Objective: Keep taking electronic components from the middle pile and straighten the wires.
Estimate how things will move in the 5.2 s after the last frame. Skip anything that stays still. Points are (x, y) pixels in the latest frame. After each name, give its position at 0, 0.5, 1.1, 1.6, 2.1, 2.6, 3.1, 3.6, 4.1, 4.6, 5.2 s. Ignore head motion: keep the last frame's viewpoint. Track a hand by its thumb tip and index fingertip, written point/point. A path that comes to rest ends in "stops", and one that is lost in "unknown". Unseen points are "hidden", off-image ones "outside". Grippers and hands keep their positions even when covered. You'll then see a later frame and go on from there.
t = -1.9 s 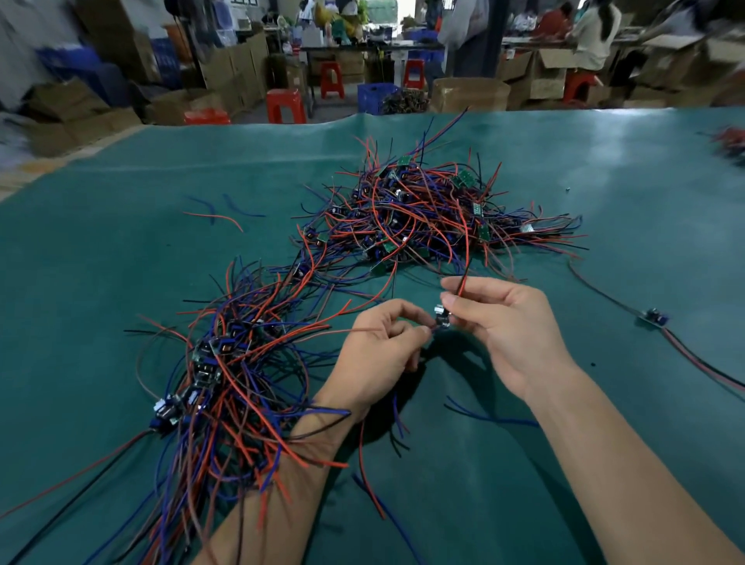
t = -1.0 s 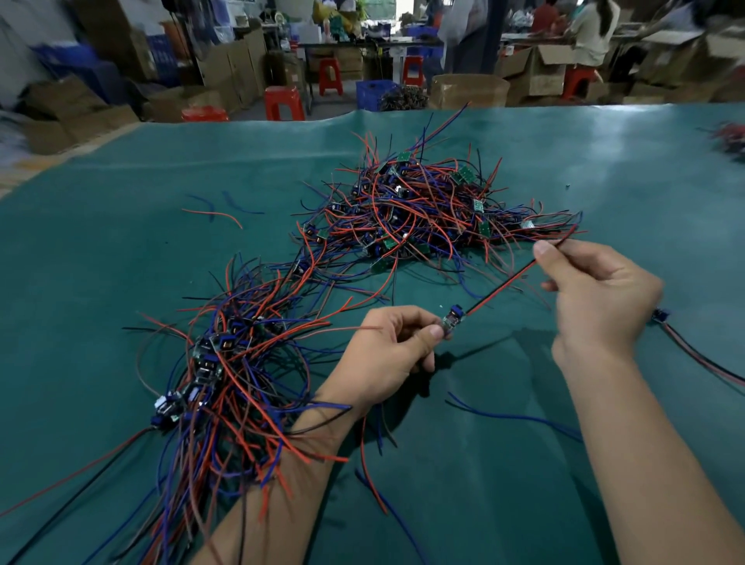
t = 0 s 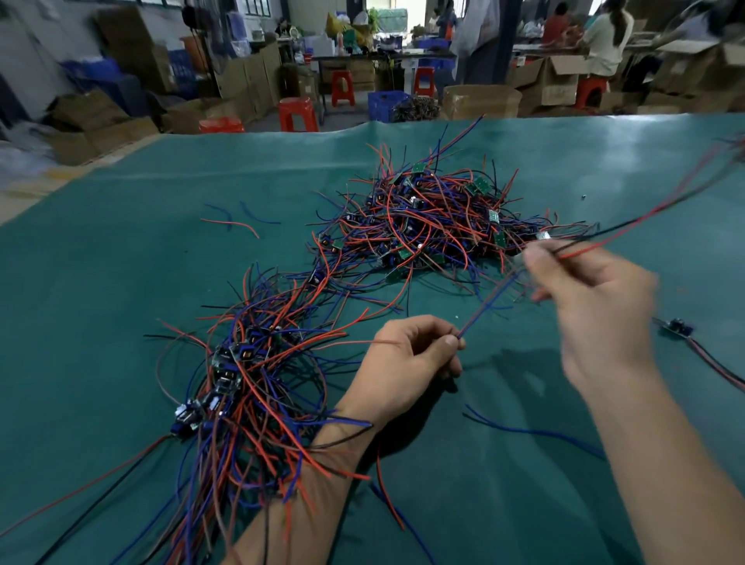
small circuit board with wires: (520, 268) (223, 263) hidden hidden hidden hidden hidden hidden hidden hidden hidden
small circuit board with wires: hidden hidden hidden (475, 294) (433, 312) (432, 302) (440, 319) (430, 313) (455, 316) (471, 332) (456, 309)
left hand: (451, 339)/(462, 346) (442, 347)/(455, 353) (443, 346)/(455, 348) (433, 333)/(444, 332) (433, 323)/(426, 300) (433, 311)/(424, 314) (432, 318)/(442, 306) (424, 308)/(434, 310) (447, 326)/(459, 326) (455, 337)/(470, 355) (447, 325)/(460, 335)
right hand: (527, 253)/(533, 250) (230, 207)/(282, 258) (415, 263)/(420, 251) (510, 299)/(510, 291) (450, 367)/(444, 315) (457, 355)/(447, 303) (458, 305)/(460, 299) (446, 355)/(438, 340) (459, 306)/(460, 309) (504, 281)/(508, 295) (448, 313)/(447, 323)

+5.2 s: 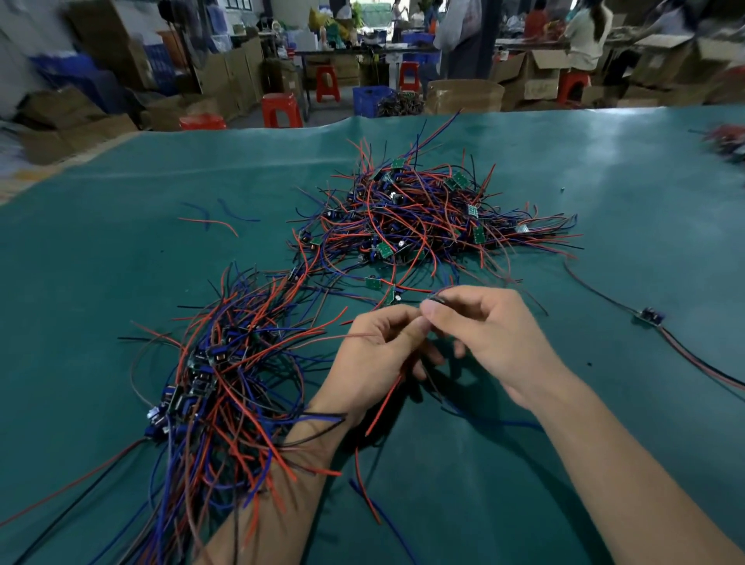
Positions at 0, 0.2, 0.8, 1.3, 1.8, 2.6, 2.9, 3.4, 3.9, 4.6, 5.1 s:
small circuit board with wires: (433, 303) (475, 269) (236, 350) hidden hidden hidden hidden hidden hidden hidden hidden
small circuit board with wires: (397, 296) (397, 296) (397, 296) (434, 295) (417, 310) (415, 321) (424, 317) (435, 319) (431, 312) (447, 279) (307, 146)
left hand: (425, 319)/(438, 329) (434, 329)/(448, 345) (427, 335)/(434, 341) (417, 327)/(418, 333) (409, 310)/(422, 311) (425, 338)/(431, 311) (431, 332)/(429, 310) (431, 342)/(437, 344) (429, 332)/(432, 334) (428, 325)/(437, 337) (434, 338)/(438, 349)
right hand: (425, 307)/(425, 317) (463, 280)/(469, 277) (283, 249)/(319, 273) (437, 307)/(435, 288) (426, 321)/(425, 302) (415, 321)/(410, 302) (425, 306)/(425, 308) (450, 286)/(453, 292) (594, 241)/(589, 243) (442, 288)/(448, 290) (303, 135)/(315, 165)

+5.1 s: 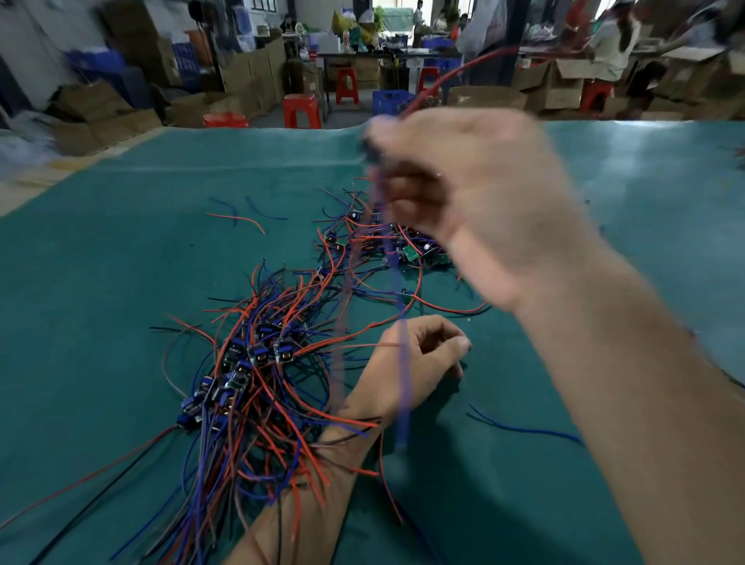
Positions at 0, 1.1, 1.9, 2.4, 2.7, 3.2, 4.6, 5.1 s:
small circuit board with wires: (404, 296) (495, 285) (503, 311) (524, 309) (500, 330) (495, 327) hidden hidden
loose blue wire pair: (536, 431) (536, 431) (536, 431) (540, 461) (546, 482) stops
left hand: (460, 343)/(464, 354) (441, 313)/(450, 330) (278, 209)/(316, 203) (509, 294)/(504, 322) (474, 311)/(473, 350) (488, 315)/(492, 343) (471, 341)/(472, 341) (483, 335)/(488, 331)
right hand: (360, 140)/(370, 169) (483, 295)/(492, 289) (485, 293)/(478, 297) (497, 281)/(498, 297) (472, 297)/(477, 311) (597, 269)/(596, 278) (323, 256)/(351, 267) (421, 240)/(425, 225)

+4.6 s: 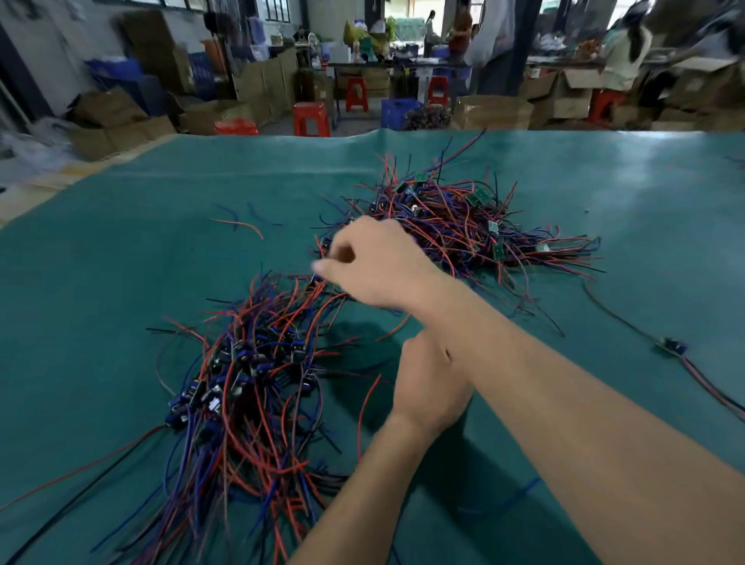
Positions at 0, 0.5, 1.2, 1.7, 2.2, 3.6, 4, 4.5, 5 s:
small circuit board with wires: hidden hidden (433, 254) (499, 308) (482, 323) (612, 229) (256, 348) hidden hidden
small circuit board with wires: hidden hidden hidden (430, 258) (430, 258) (430, 258) (433, 259) (437, 261) (473, 333)
left hand: (459, 349)/(461, 348) (469, 343)/(474, 339) (467, 345)/(472, 340) (445, 302)/(469, 333) (470, 328)/(485, 332) (468, 341)/(485, 350) (458, 350)/(474, 362) (458, 344)/(476, 336) (431, 305)/(456, 309)
right hand: (313, 262)/(340, 273) (413, 247)/(417, 233) (419, 258)/(426, 250) (492, 300)/(480, 281) (480, 304)/(480, 302) (618, 207)/(614, 210) (306, 234)/(320, 248) (430, 267)/(433, 261) (482, 313)/(472, 310)

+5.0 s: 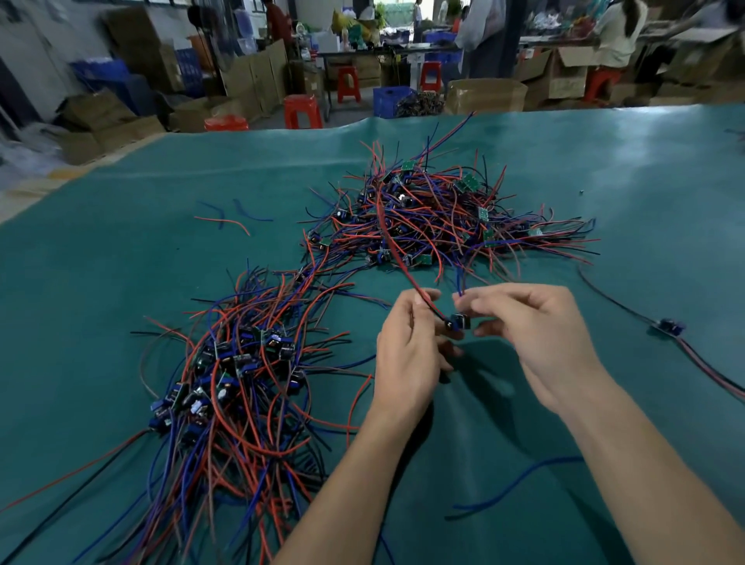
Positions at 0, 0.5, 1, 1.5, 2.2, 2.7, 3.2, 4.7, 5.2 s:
small circuit board with wires: (459, 323) (471, 310) (491, 322) (467, 296) (354, 147) hidden hidden hidden hidden
small circuit board with wires: hidden hidden hidden hidden hidden hidden (410, 266) (483, 314) (459, 309)
left hand: (418, 296)/(444, 299) (474, 316)/(481, 326) (471, 329)/(485, 344) (452, 317)/(465, 327) (467, 336)/(475, 354) (458, 339)/(471, 343) (456, 334)/(469, 336) (453, 289)/(477, 326) (448, 309)/(472, 331)
right hand: (471, 302)/(459, 300) (465, 309)/(475, 286) (539, 268)/(552, 264) (464, 300)/(463, 303) (343, 155)/(346, 182) (400, 274)/(408, 252) (401, 271)/(410, 257) (497, 319)/(495, 290) (480, 291)/(490, 290)

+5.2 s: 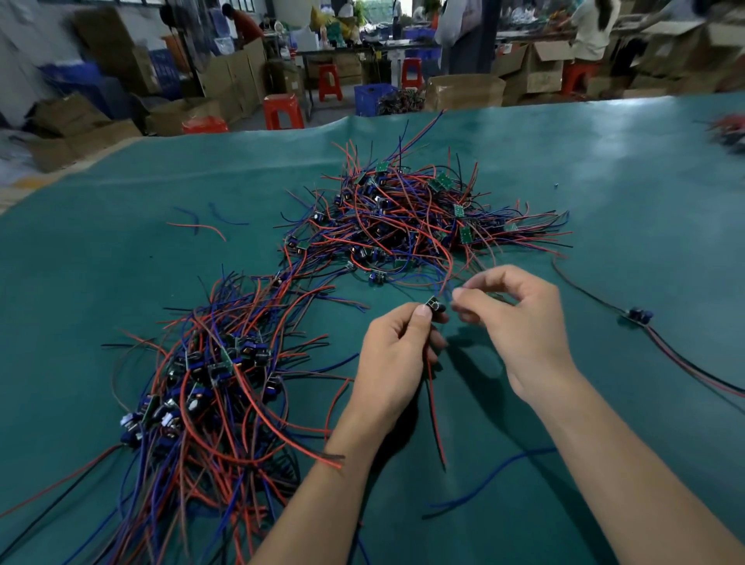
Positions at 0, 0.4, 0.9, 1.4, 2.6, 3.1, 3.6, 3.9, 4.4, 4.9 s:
small circuit board with wires: (435, 306) (450, 310) (446, 309) (467, 275) (266, 321) stops
small circuit board with wires: (377, 277) (377, 277) (377, 277) (377, 277) (409, 261) (418, 307) (428, 305) (454, 294) (474, 310) (461, 286)
left hand: (423, 307)/(447, 329) (432, 302)/(457, 338) (428, 303)/(447, 343) (440, 314)/(454, 350) (424, 305)/(436, 331) (408, 286)/(428, 325) (422, 319)/(442, 306) (434, 322)/(452, 327) (437, 328)/(459, 335) (438, 323)/(452, 331)
right hand: (454, 289)/(462, 287) (445, 290)/(446, 295) (604, 243)/(600, 250) (455, 281)/(456, 283) (401, 271)/(413, 271) (419, 295)/(409, 303) (431, 296)/(429, 291) (465, 273)/(468, 278) (615, 243)/(623, 235) (444, 293)/(444, 295)

